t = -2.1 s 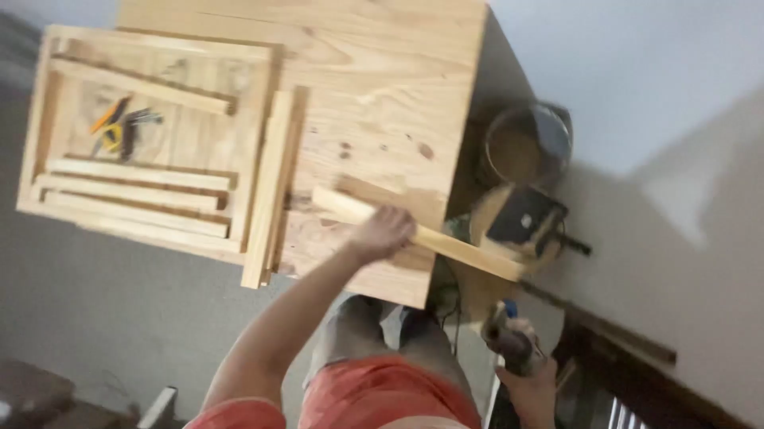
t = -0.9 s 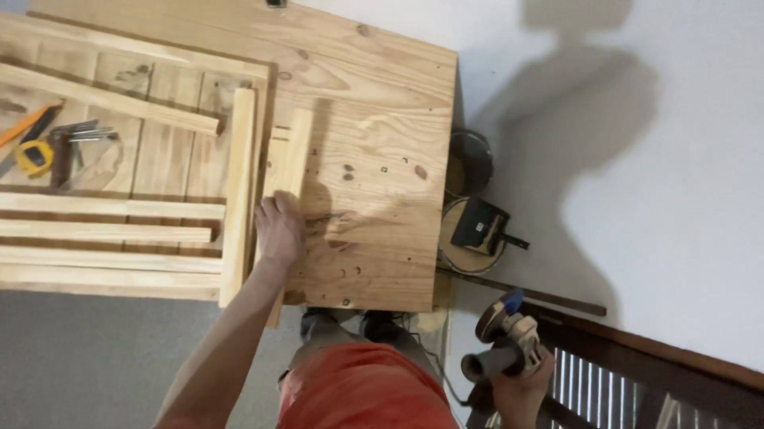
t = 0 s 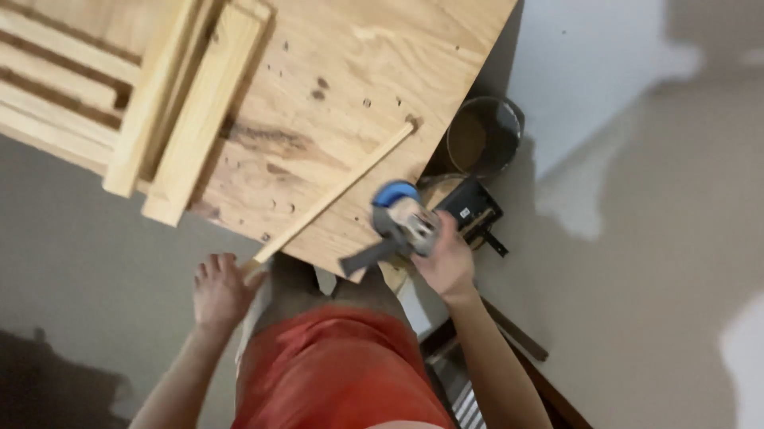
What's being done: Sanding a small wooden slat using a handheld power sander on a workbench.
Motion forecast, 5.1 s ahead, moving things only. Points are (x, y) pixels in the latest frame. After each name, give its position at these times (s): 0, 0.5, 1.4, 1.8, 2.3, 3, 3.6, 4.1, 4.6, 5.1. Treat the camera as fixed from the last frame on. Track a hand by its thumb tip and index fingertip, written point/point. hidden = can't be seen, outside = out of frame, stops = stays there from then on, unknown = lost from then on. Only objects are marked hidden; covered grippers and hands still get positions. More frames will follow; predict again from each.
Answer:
handheld power sander with blue disc: (408, 223) (357, 220) (430, 152) (377, 191) (440, 148) (415, 157) (334, 236) (309, 256) (403, 168) (440, 147)
left hand: (264, 278)/(231, 263) (270, 273)/(258, 269) (269, 271)/(259, 272) (269, 274)/(262, 272) (275, 270)/(261, 274) (272, 271)/(264, 272) (269, 276)/(265, 268) stops
right hand: (412, 257)/(436, 216) (371, 236)/(375, 206) (453, 180)/(457, 140) (407, 204)/(402, 175) (458, 182)/(467, 142) (437, 193)/(445, 149) (373, 247)/(356, 221) (343, 269)/(329, 242) (420, 204)/(429, 158) (454, 183)/(468, 142)

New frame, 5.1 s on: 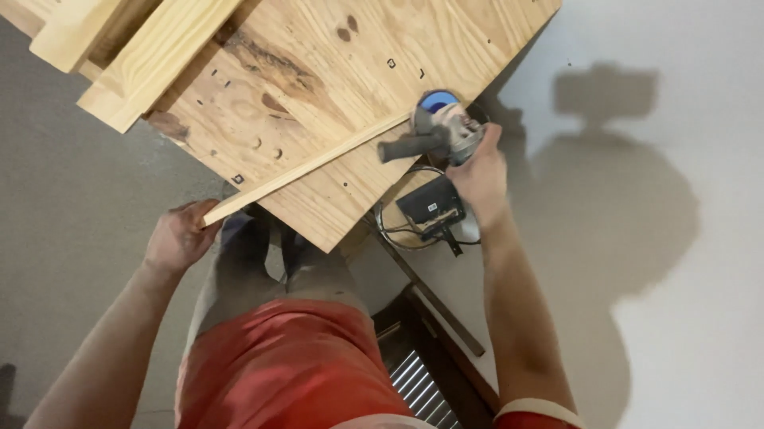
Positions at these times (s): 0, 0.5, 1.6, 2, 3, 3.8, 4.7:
handheld power sander with blue disc: (451, 129) (358, 229) (367, 199) (400, 150) (393, 146) (386, 162) (386, 213)
pale wooden slat: (320, 161) (337, 154) (335, 152) (332, 156) (334, 155) (334, 158) (329, 151)
left hand: (221, 221)/(223, 208) (198, 261)/(185, 222) (271, 222)/(235, 203) (250, 225)/(239, 223) (254, 231)/(254, 231) (262, 229)/(261, 235) (259, 234)/(238, 220)
right hand: (455, 169)/(481, 132) (370, 263)/(386, 229) (380, 235)/(394, 186) (414, 186)/(425, 143) (420, 176)/(419, 143) (418, 182)/(411, 153) (388, 250)/(412, 207)

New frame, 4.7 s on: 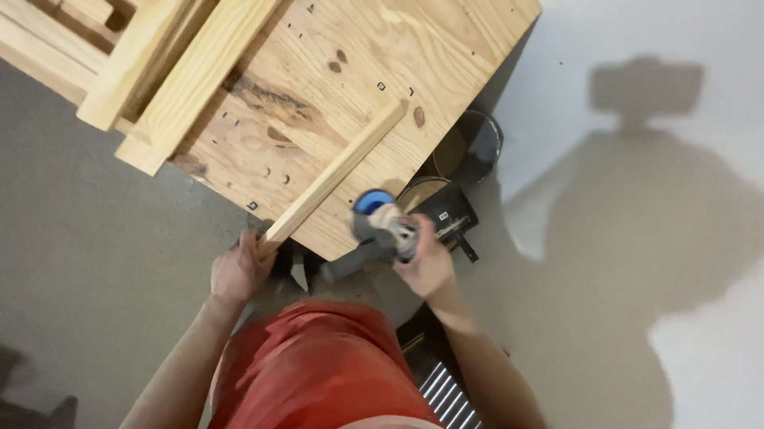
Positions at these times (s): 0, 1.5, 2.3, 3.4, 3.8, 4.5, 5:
handheld power sander with blue disc: (388, 226) (407, 161) (375, 183) (419, 253) (468, 285) (318, 224) (374, 161)
pale wooden slat: (334, 175) (337, 189) (342, 187) (337, 191) (331, 169) (325, 172) (326, 177)
left hand: (276, 256)/(256, 244) (259, 256)/(265, 251) (269, 257)/(272, 250) (290, 213)/(297, 202) (316, 159)/(313, 156) (252, 254)/(230, 250) (249, 257)/(237, 257)
right hand: (392, 262)/(411, 219) (427, 203)/(429, 163) (395, 203)/(390, 174) (411, 288)/(443, 254) (443, 305)/(493, 297) (346, 255)/(338, 207) (394, 198)/(398, 161)

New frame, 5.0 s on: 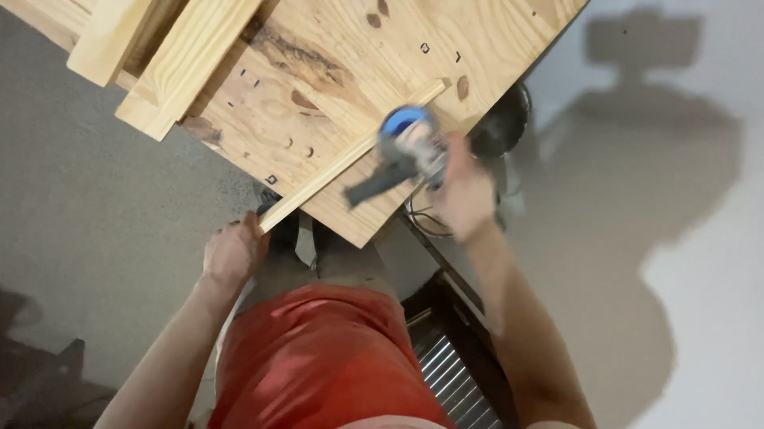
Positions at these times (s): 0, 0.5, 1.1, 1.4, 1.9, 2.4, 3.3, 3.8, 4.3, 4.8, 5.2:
handheld power sander with blue disc: (417, 143) (446, 121) (421, 140) (466, 114) (441, 135) (352, 220) (444, 279) (519, 152) (501, 152) (417, 219) (326, 320)
pale wooden slat: (355, 151) (357, 156) (351, 158) (350, 158) (348, 157) (352, 155) (418, 169) (433, 167) (437, 164) (420, 175) (395, 196)
left hand: (269, 234)/(256, 233) (270, 233)/(258, 236) (264, 234)/(260, 235) (272, 233)/(258, 238) (269, 235)/(256, 236) (265, 234)/(253, 229) (411, 182)/(433, 158) (419, 167)/(443, 152) (422, 170)/(447, 152) (417, 169)/(440, 145) (413, 164)/(408, 162)
right hand: (434, 186)/(443, 145) (457, 167)/(470, 118) (444, 178)/(446, 137) (477, 156)/(497, 106) (452, 185)/(467, 142) (386, 249)/(377, 206) (425, 296)/(461, 287) (501, 179)/(540, 161) (488, 177)/(523, 156) (410, 247)/(438, 222) (323, 343)/(347, 321)

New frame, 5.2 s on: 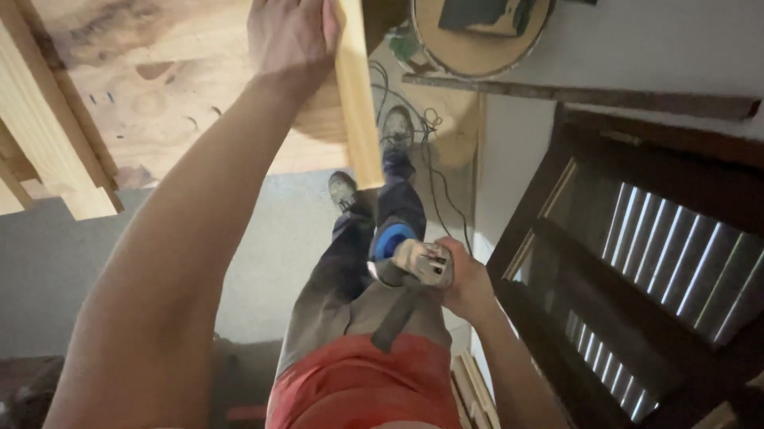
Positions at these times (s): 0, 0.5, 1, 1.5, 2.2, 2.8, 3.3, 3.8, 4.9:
handheld power sander with blue disc: (414, 257) (428, 222) (422, 173) outside outside (442, 198) (424, 219) (418, 204) outside
pale wooden slat: (352, 66) (362, 85) (355, 35) outside (306, 7) (350, 34) (351, 47) (351, 60) outside
left hand: (328, 3)/(324, 7) (339, 32)/(329, 51) unknown
right hand: (426, 283)/(441, 244) (441, 252)/(459, 204) (427, 212)/(452, 158) outside (552, 17)/outside (438, 235)/(472, 188) (423, 252)/(451, 207) (416, 237)/(444, 191) outside

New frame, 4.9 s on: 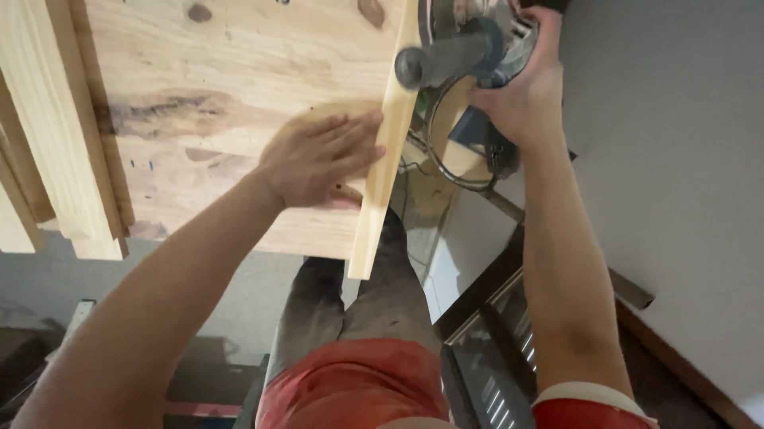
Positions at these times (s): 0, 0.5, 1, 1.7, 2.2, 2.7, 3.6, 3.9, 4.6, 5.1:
handheld power sander with blue disc: (483, 33) (402, 282) (396, 304) (478, 16) (437, 181) (395, 350) (440, 340) (437, 318) (401, 293) (431, 207)
pale wooden slat: (392, 131) (384, 172) (388, 154) (394, 125) (392, 140) (386, 153) (377, 165) (393, 163) (392, 191) (402, 146)
right hand: (467, 81)/(518, 19) (406, 295)/(420, 273) (388, 334)/(416, 292) (478, 88)/(521, 15) (428, 224)/(470, 178) (394, 381)/(418, 350) (425, 370)/(459, 342) (420, 347)/(456, 317) (389, 316)/(417, 279) (441, 205)/(433, 202)

